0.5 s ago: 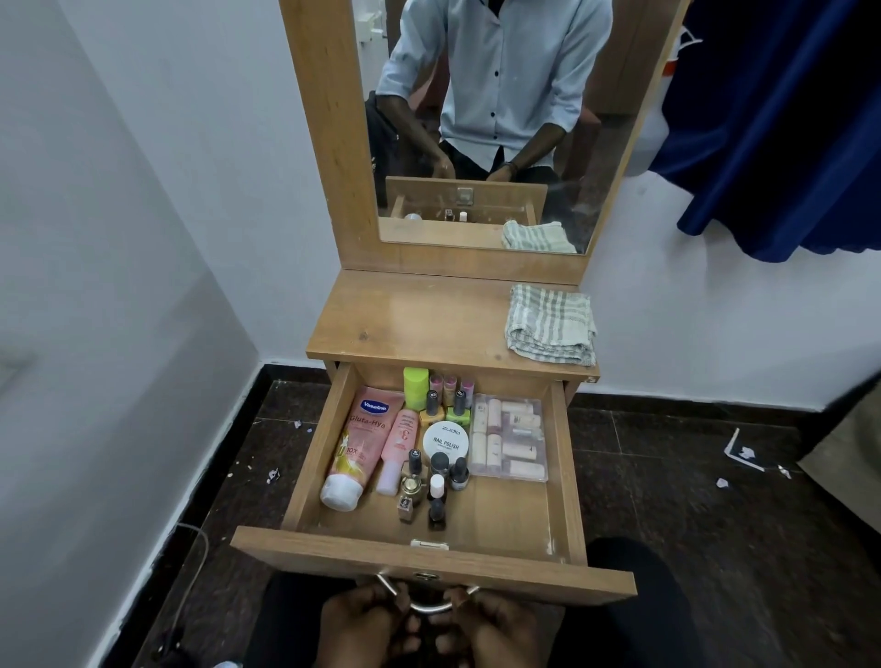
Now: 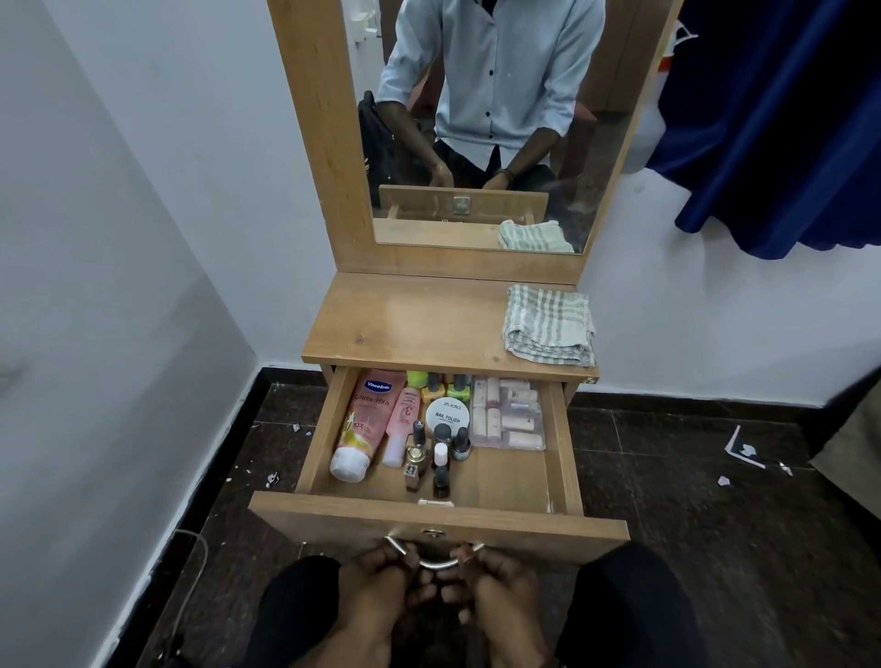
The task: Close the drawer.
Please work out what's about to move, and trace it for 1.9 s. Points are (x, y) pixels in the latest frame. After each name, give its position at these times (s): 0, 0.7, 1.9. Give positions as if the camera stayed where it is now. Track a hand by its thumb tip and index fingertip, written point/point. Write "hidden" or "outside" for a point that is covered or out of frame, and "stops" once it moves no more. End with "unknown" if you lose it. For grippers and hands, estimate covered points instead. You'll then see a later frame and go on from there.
wooden drawer with metal handle: (435, 523) (441, 448) (446, 389)
left hand: (416, 556)/(424, 562) (423, 471)/(431, 475) (431, 410)/(437, 410)
right hand: (455, 553)/(445, 571) (459, 471)/(451, 477) (465, 400)/(456, 413)

